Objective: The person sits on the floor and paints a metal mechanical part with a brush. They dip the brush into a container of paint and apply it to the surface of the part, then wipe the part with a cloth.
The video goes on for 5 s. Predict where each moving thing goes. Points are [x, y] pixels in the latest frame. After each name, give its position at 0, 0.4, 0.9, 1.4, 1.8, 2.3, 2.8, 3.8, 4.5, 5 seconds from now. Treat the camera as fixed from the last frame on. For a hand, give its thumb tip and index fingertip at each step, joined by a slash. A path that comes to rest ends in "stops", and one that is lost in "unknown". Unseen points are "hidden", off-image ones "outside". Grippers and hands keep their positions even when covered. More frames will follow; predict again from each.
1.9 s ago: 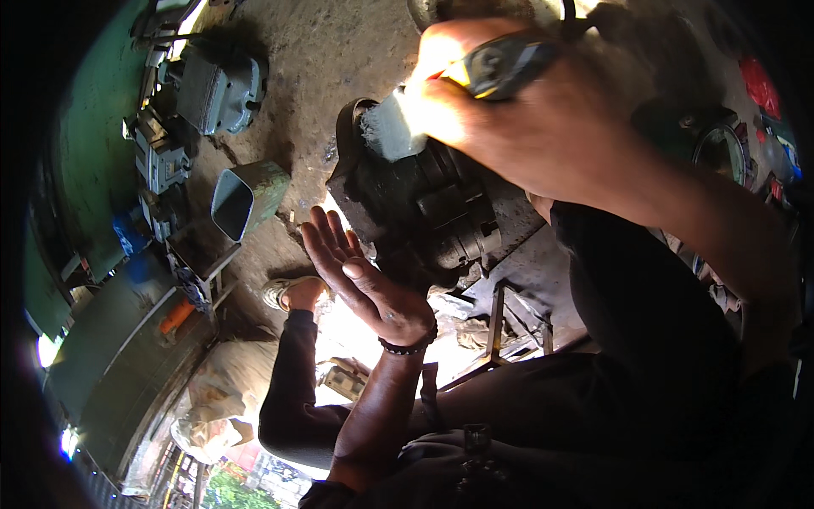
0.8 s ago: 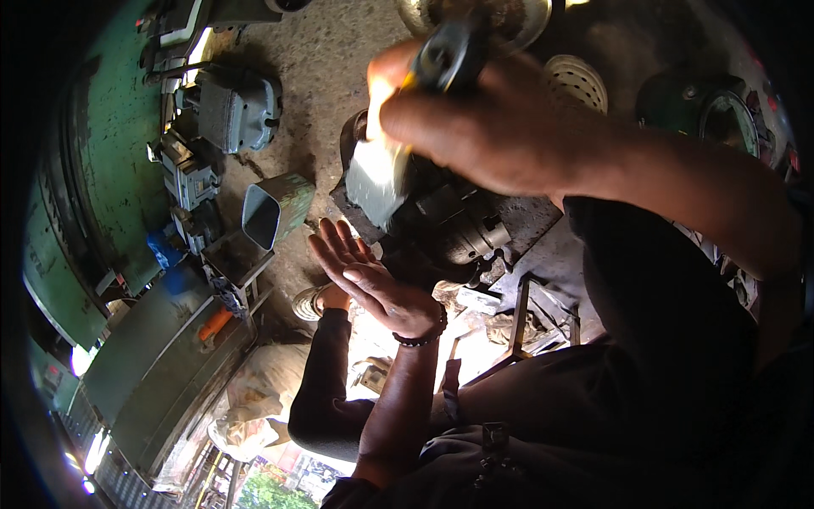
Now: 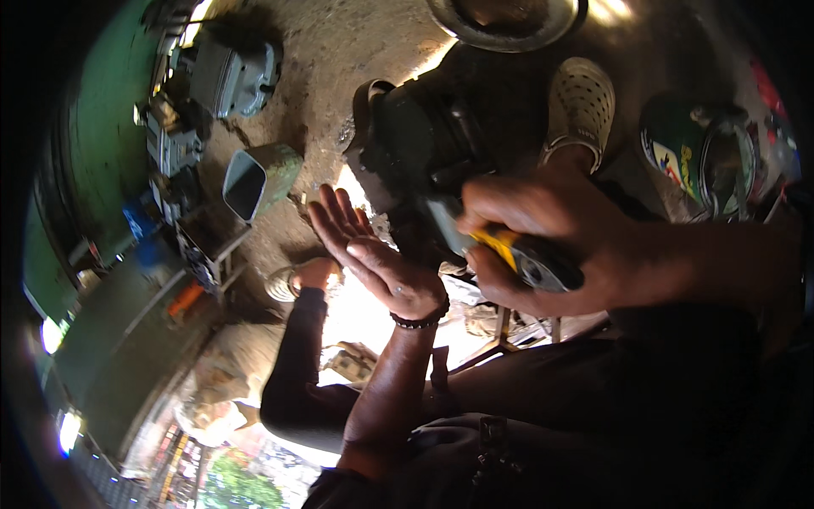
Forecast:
paintbrush with yellow and black handle: [493, 239] [423, 213] [458, 289] [466, 243] [489, 281] [521, 303] [507, 322] [487, 309] stops
left hand: [350, 248]/[309, 205] [365, 226]/[323, 191] [362, 220]/[324, 185] [360, 211]/[326, 177] [358, 210]/[323, 177] unknown
right hand: [486, 268]/[478, 247] [415, 222]/[408, 216] [444, 286]/[444, 290] [453, 250]/[454, 239] [481, 290]/[481, 282] [525, 322]/[515, 308] [502, 332]/[495, 318] [475, 311]/[477, 301] [473, 309]/[489, 311] [478, 312]/[491, 308]

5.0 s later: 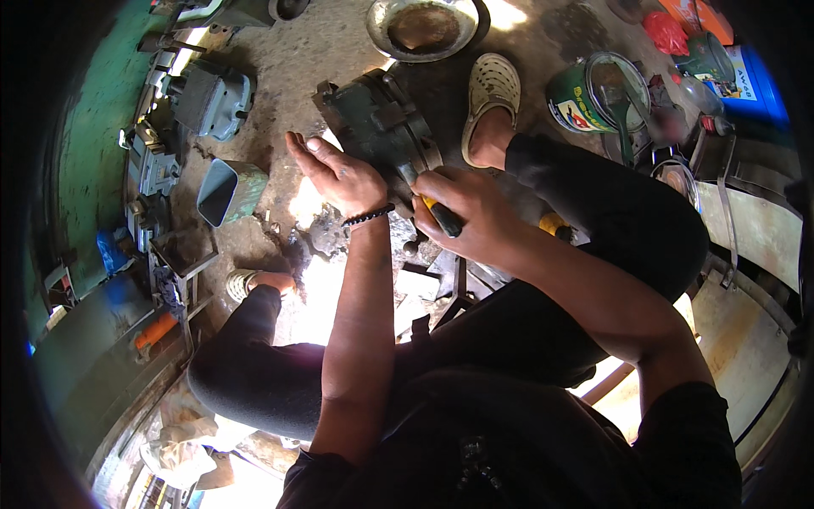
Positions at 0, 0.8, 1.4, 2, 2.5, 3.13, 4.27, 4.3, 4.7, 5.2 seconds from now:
paintbrush with yellow and black handle: [426, 199] [448, 239] [433, 204] [439, 214] [440, 221] [444, 213] [427, 177] [424, 172] [446, 239] [445, 223]
right hand: [418, 208]/[428, 198] [439, 243]/[440, 232] [427, 214]/[418, 197] [436, 224]/[434, 213] [438, 229]/[427, 210] [435, 223]/[430, 207] [421, 186]/[418, 178] [420, 185]/[416, 176] [449, 252]/[440, 234] [453, 234]/[439, 221]

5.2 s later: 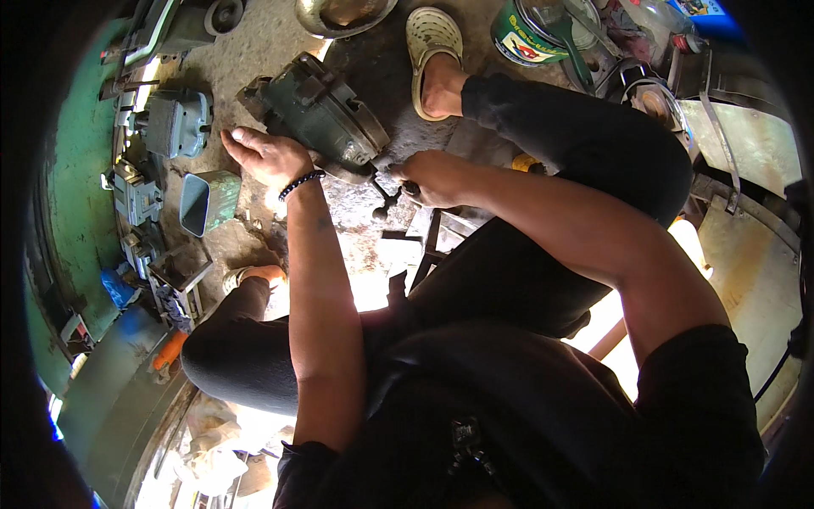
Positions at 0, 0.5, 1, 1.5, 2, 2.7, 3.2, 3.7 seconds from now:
paintbrush with yellow and black handle: [401, 181] [378, 179] [335, 108] [383, 164] [322, 84] outside [156, 136] [196, 190]
left hand: [236, 130]/[227, 131] [233, 132]/[221, 132] [233, 136]/[225, 133] [240, 136]/[231, 134] [253, 131]/[239, 129] [301, 108]/[240, 117] [319, 102]/[269, 95] [307, 102]/[297, 72]
right hand: [410, 190]/[394, 180] [379, 191]/[367, 177] [331, 128]/[320, 110] [377, 172]/[378, 158] [322, 93]/[323, 86] outside [144, 109]/[159, 106] [186, 185]/[195, 177]

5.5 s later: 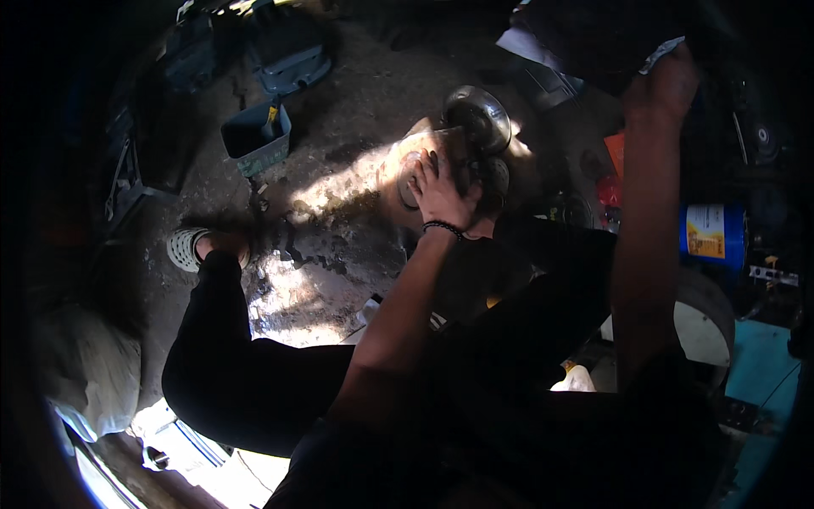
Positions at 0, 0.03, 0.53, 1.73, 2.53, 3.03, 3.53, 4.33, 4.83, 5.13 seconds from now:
dark cloth with white patch: [591, 38] [624, 62] [639, 204] [554, 241] [536, 245] [531, 250] [523, 251] [528, 250] [510, 237] [492, 211]
left hand: [477, 190]/[437, 148] [474, 189]/[435, 147] [452, 174]/[415, 141] [526, 220]/[518, 191] [521, 243]/[503, 235] [518, 245]/[502, 219] [502, 242]/[492, 230] [517, 247]/[517, 232] [497, 232]/[495, 224] [485, 222]/[468, 213]
right hand: [670, 37]/[646, 12] [686, 65]/[667, 40] [668, 207]/[663, 185] [564, 207]/[543, 205] [555, 209]/[539, 207] [543, 211]/[525, 215] [523, 221]/[517, 224] [520, 220]/[521, 222] [505, 215]/[504, 208] [490, 194]/[490, 188]

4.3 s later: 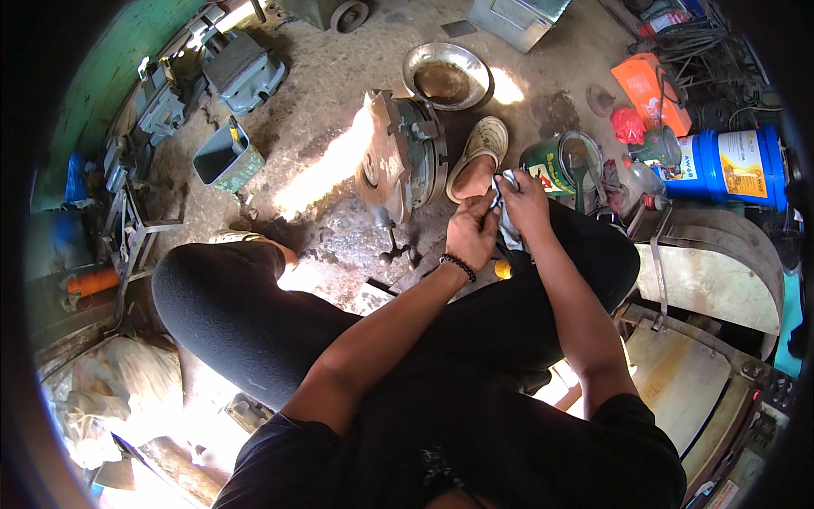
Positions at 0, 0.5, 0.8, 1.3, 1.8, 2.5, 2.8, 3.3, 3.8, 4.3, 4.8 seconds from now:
dark cloth with white patch: [506, 214] [487, 201] [460, 175] [463, 180] [446, 168] [437, 163] [436, 163] [437, 172] [438, 171] [440, 181] [441, 168]
left hand: [493, 211]/[492, 194] [472, 198]/[473, 188] [454, 189]/[442, 182] [462, 196]/[448, 186] [439, 188]/[435, 184] [434, 183]/[428, 179] [434, 185]/[429, 181] [439, 192]/[438, 184] [444, 200]/[445, 193] [447, 212]/[443, 203] [445, 198]/[437, 192]
right hand: [494, 180]/[500, 181] [478, 176]/[478, 169] [456, 157]/[454, 151] [459, 165]/[460, 157] [450, 157]/[446, 145] [443, 147]/[440, 143] [439, 147]/[438, 142] [437, 159]/[434, 144] [448, 166]/[433, 145] [452, 181]/[434, 159] [451, 168]/[439, 146]

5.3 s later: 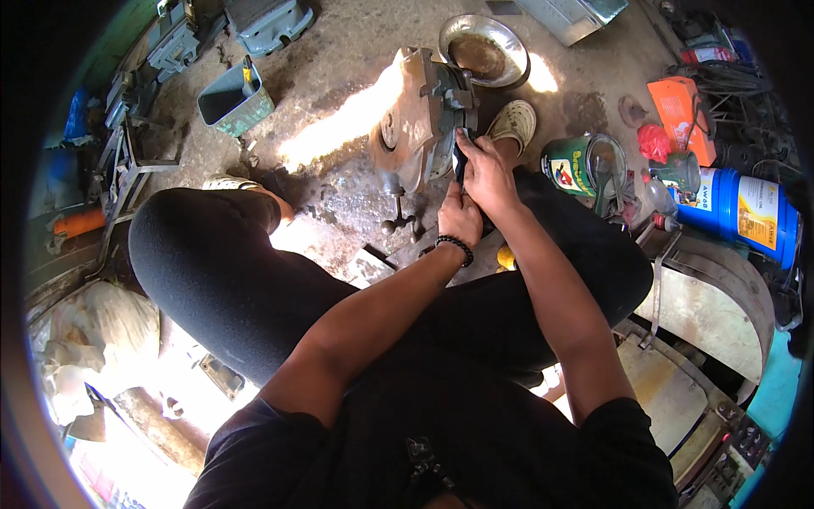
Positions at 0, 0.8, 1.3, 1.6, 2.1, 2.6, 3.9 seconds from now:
dark cloth with white patch: [462, 155] [456, 172] [465, 173] [504, 176] [527, 179] [528, 176] [487, 161]
left hand: [458, 191]/[452, 182] [459, 203]/[455, 200] [470, 205]/[466, 192] [488, 183]/[477, 179] [515, 174]/[501, 139] [521, 175]/[511, 180] [454, 143]/[469, 144]
right hand: [471, 159]/[457, 131] [466, 180]/[451, 145] [479, 175]/[463, 150] [512, 161]/[512, 133] [549, 170]/[537, 148] [560, 159]/[557, 144] [474, 117]/[473, 119]

